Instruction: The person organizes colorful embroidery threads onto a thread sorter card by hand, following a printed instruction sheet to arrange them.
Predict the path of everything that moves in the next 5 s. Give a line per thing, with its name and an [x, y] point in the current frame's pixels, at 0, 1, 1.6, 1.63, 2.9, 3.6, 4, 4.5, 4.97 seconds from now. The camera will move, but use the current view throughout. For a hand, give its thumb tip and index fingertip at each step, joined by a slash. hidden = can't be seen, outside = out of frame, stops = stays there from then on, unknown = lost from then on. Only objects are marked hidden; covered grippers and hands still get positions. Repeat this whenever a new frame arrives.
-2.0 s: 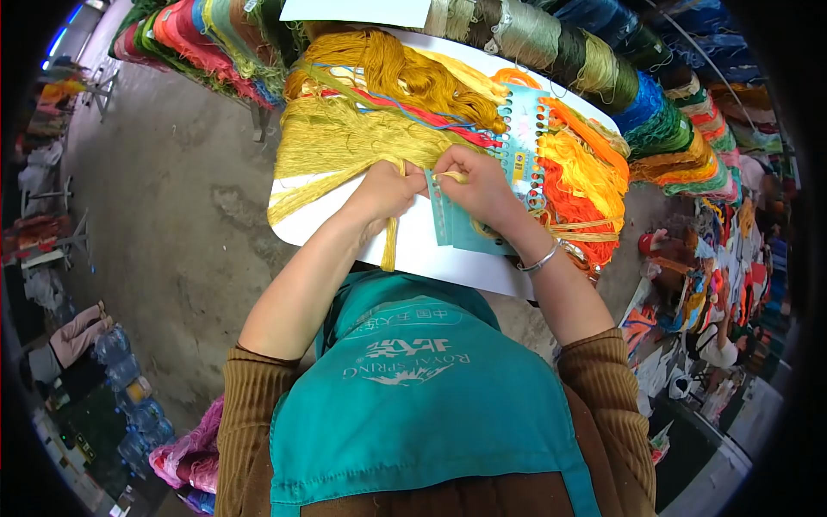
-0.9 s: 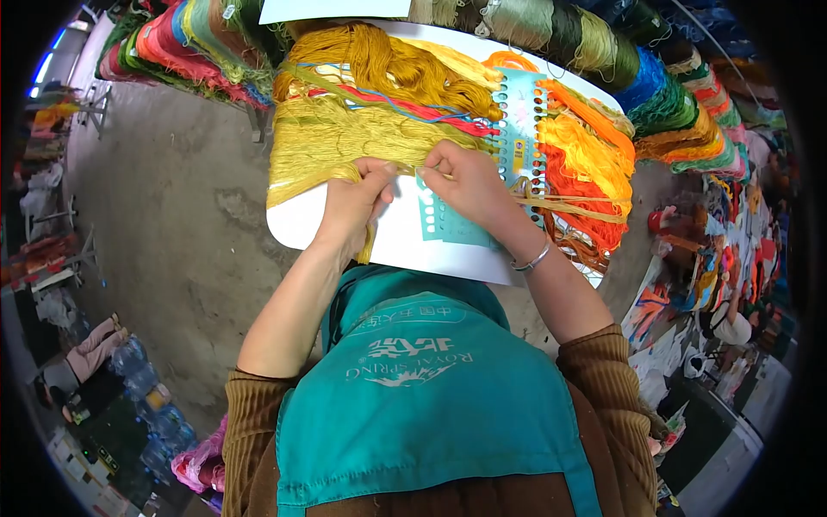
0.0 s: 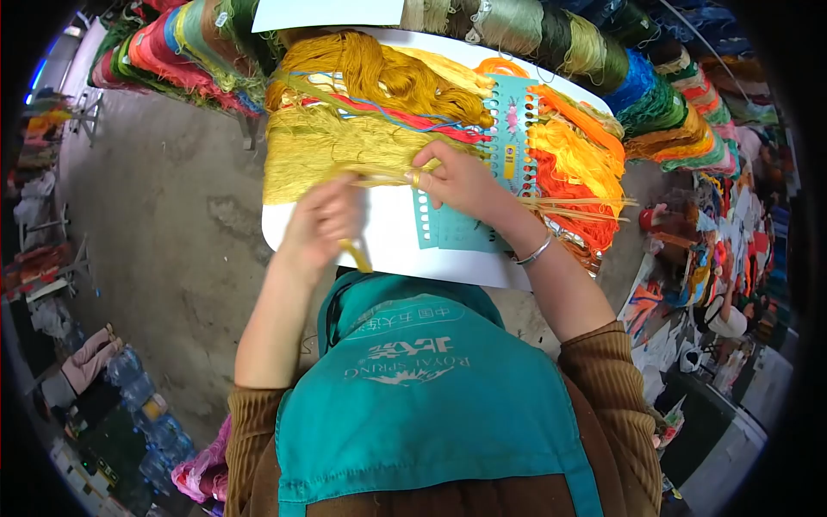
yellow embroidery thread bundle: [344, 194] [338, 194] [219, 173] [213, 178] [176, 244] [241, 201] [243, 184] stops
yellow thread strands: [388, 178] [394, 185] [326, 175] [321, 177] [323, 189] hidden hidden hidden hidden
teal thread sorter card: [447, 222] [445, 225] [435, 216] [435, 215] [419, 213] [429, 213] stops
left hand: [336, 180]/[339, 183] [367, 196]/[363, 188] [208, 168]/[213, 177] [198, 170]/[203, 180] [147, 209]/[178, 189] [210, 187]/[253, 165] [247, 198]/[259, 157] [255, 193]/[259, 155] [254, 190]/[260, 149]
right hand: [413, 178]/[423, 169] [432, 185]/[437, 180] [417, 191]/[423, 178] [417, 191]/[422, 179] [400, 180]/[401, 177] [272, 195]/[272, 195] [280, 195]/[280, 192] [279, 198]/[278, 192] [280, 191]/[282, 187]

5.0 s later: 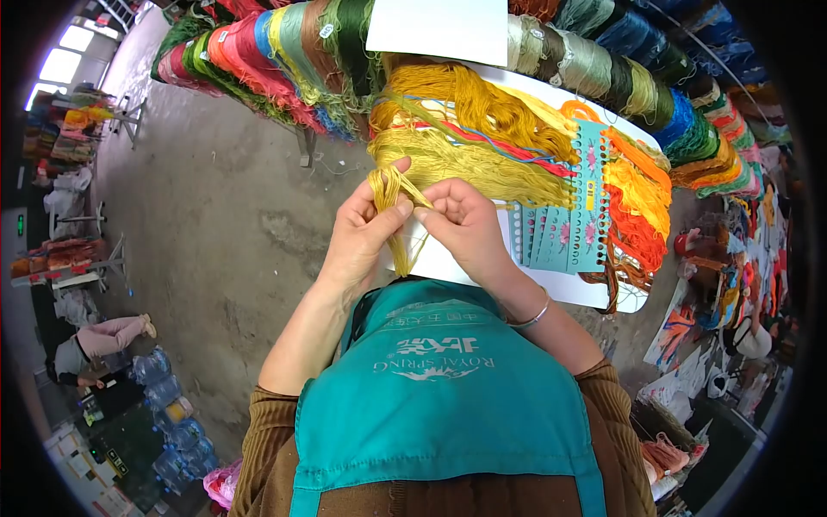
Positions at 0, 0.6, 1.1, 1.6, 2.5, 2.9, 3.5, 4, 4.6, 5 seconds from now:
yellow embroidery thread bundle: [390, 190] [404, 206] [394, 186] [386, 190] [387, 189] [387, 190] [391, 188] [394, 183] [259, 186] [219, 185]
yellow thread strands: hidden hidden hidden hidden hidden hidden hidden hidden [563, 148] [690, 174]
left hand: [409, 202]/[406, 165] [390, 183]/[426, 172] [398, 196]/[414, 174] [407, 199]/[409, 174] [403, 199]/[408, 174] [406, 198]/[407, 173] [410, 198]/[412, 172] [404, 194]/[411, 178] [162, 184]/[163, 187] [115, 195]/[115, 204]
right hand: [425, 207]/[426, 203] [411, 202]/[407, 198] [425, 198]/[428, 203] [422, 203]/[425, 205] [425, 204]/[424, 204] [422, 201]/[424, 201] [429, 195]/[432, 197] [425, 207]/[430, 212] [672, 112]/[672, 123] [780, 196]/[780, 199]

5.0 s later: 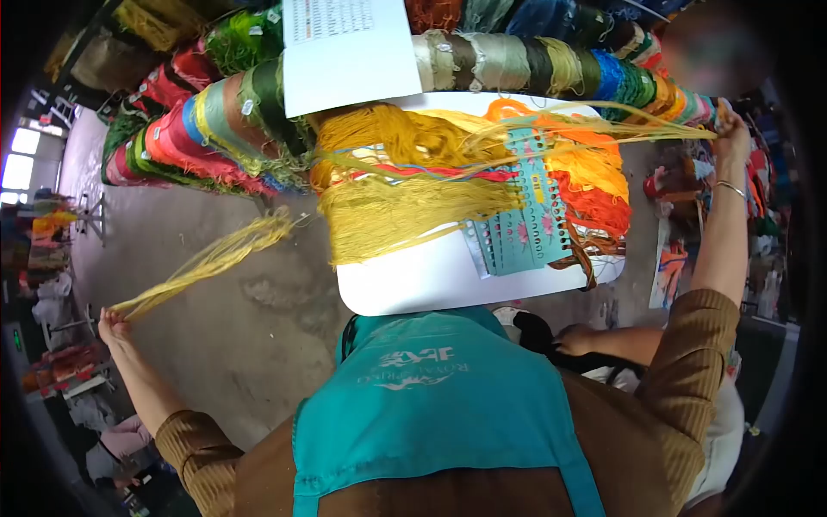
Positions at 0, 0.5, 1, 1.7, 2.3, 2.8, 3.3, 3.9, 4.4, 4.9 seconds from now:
yellow embroidery thread bundle: [194, 271] [195, 232] [454, 221] [437, 239] [454, 229] [454, 226] [448, 225] [455, 221] [306, 254] [379, 248]
yellow thread strands: [633, 127] [661, 117] [615, 201] [539, 217] [534, 212] [530, 216] [521, 221] [515, 224] [478, 233] [476, 234]
left hand: [101, 304]/[103, 313] [213, 181]/[229, 165] [510, 228]/[500, 233] [477, 233]/[481, 231] [482, 233]/[473, 223] [477, 228]/[476, 232] [464, 229]/[467, 238] [485, 231]/[486, 224] [278, 256]/[284, 264] [398, 237]/[405, 240]
right hand: [730, 113]/[731, 116] [679, 107]/[671, 97] [517, 244]/[496, 203] [498, 225]/[496, 223] [499, 219]/[498, 214] [495, 224]/[493, 216] [485, 228]/[488, 216] [487, 225]/[486, 215] [487, 227]/[485, 215] [483, 232]/[481, 225]

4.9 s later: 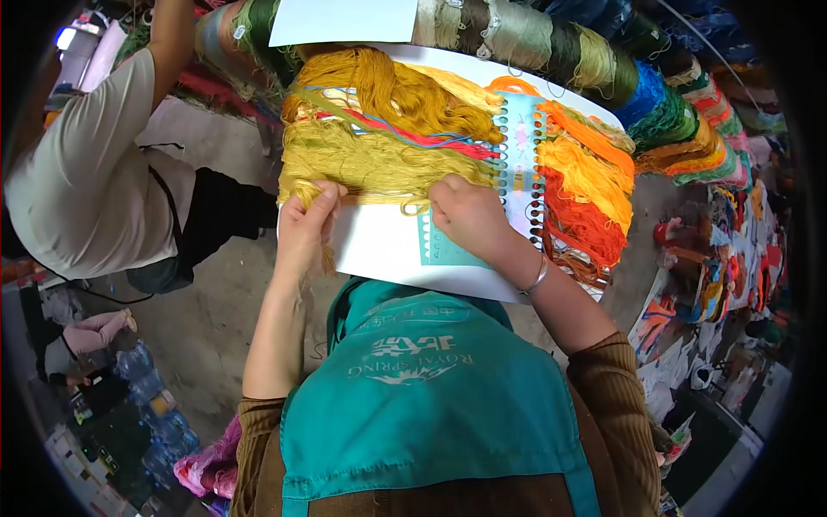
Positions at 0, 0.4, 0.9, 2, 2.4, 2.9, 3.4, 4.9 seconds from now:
yellow embroidery thread bundle: [308, 194] [287, 213] [250, 182] [175, 133] [130, 133] [341, 140] [353, 149] [334, 161]
yellow thread strands: [388, 199] [372, 195] [335, 194] [335, 194] [335, 194] hidden hidden hidden
left hand: [329, 187]/[340, 192] [241, 171]/[245, 191] [218, 157]/[229, 169] [96, 77]/[101, 77] [79, 78]/[90, 72] [320, 108]/[372, 92] [326, 136]/[351, 129] [343, 161]/[366, 148]
right hand: [440, 208]/[439, 201] [450, 205]/[452, 197] [441, 208]/[444, 193] [413, 190]/[414, 187] [412, 191]/[413, 187] [353, 133]/[349, 129] [378, 132]/[378, 132] [368, 170]/[366, 173]

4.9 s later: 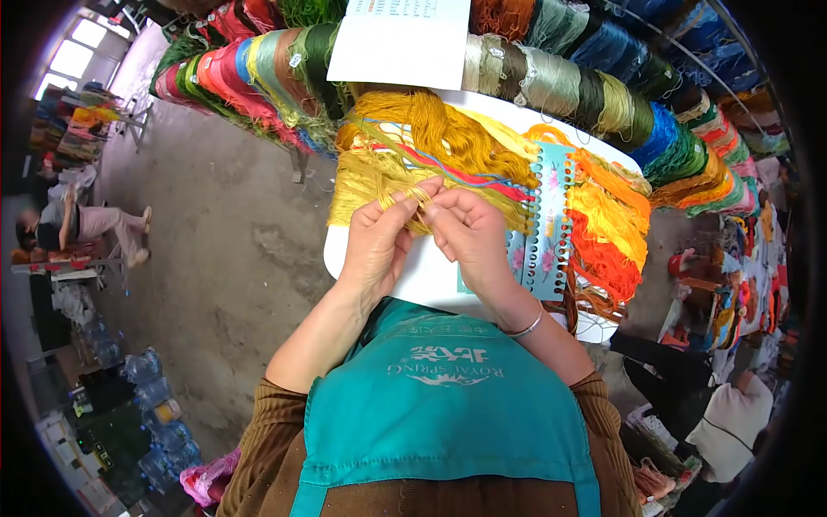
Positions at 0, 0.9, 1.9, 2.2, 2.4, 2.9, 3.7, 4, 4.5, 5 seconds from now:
yellow embroidery thread bundle: [403, 198] [408, 223] [393, 234] [395, 235] [399, 237] [394, 238] [377, 220] [360, 199] [294, 184] [235, 184]
yellow thread strands: hidden hidden hidden hidden hidden hidden hidden hidden [420, 197] [597, 372]
left hand: [413, 199]/[431, 189] [416, 226]/[434, 214] [406, 236]/[421, 221] [398, 234]/[418, 218] [385, 235]/[423, 213] [380, 236]/[420, 212] [356, 216]/[392, 203] [360, 206]/[396, 194] [233, 151]/[241, 158] [145, 138]/[140, 151]
right hand: [432, 208]/[430, 211] [435, 231]/[436, 232] [438, 231]/[443, 234] [440, 228]/[446, 233] [420, 242]/[417, 237] [406, 245]/[408, 249] [420, 224]/[422, 220] [380, 222]/[377, 215] [466, 212]/[466, 219] [702, 448]/[694, 448]

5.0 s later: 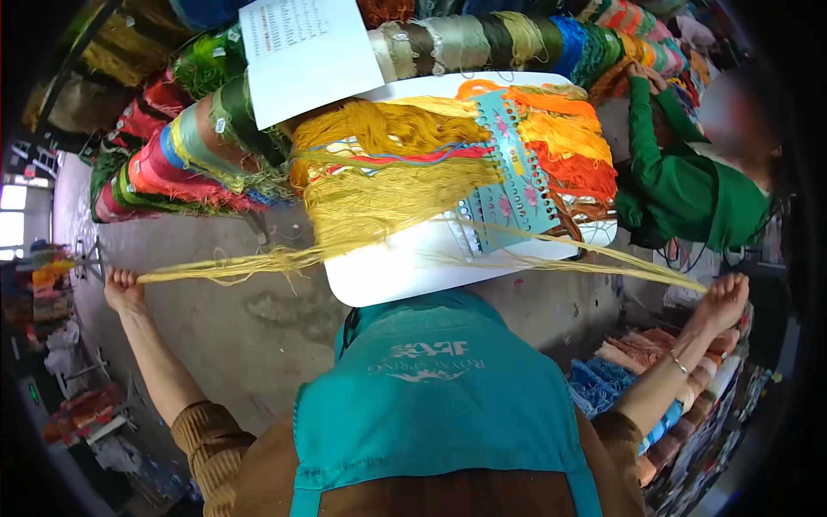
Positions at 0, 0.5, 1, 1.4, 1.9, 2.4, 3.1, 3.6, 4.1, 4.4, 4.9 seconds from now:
yellow embroidery thread bundle: [213, 269] [211, 254] [440, 232] [435, 233] [450, 212] [448, 211] [428, 206] [452, 206] [452, 202] [399, 224] [300, 238]
yellow thread strands: [620, 269] [659, 292] [507, 242] [510, 218] [502, 186] [504, 195] [492, 198] [486, 199] [482, 206] [441, 204] [408, 215]
teal thread sorter card: [485, 224] [485, 224] [485, 224] [487, 229] [503, 227] [502, 228] [491, 229] [496, 234] [504, 231] [494, 230] [485, 232]
left hand: [110, 265]/[112, 279] [238, 218]/[253, 202] [494, 240]/[486, 244] [473, 225]/[476, 227] [490, 214]/[484, 211] [484, 216]/[472, 202] [451, 208]/[455, 215] [474, 203]/[481, 214] [485, 204]/[484, 206] [369, 217]/[374, 223] [240, 242]/[248, 237]
right hand: [746, 281]/[739, 284] [623, 216]/[621, 202] [499, 256]/[483, 221] [495, 220]/[492, 215] [490, 183]/[488, 182] [491, 198]/[492, 196] [486, 203]/[487, 197] [478, 201]/[485, 190] [483, 202]/[480, 187] [482, 205]/[480, 190] [484, 212]/[482, 198]

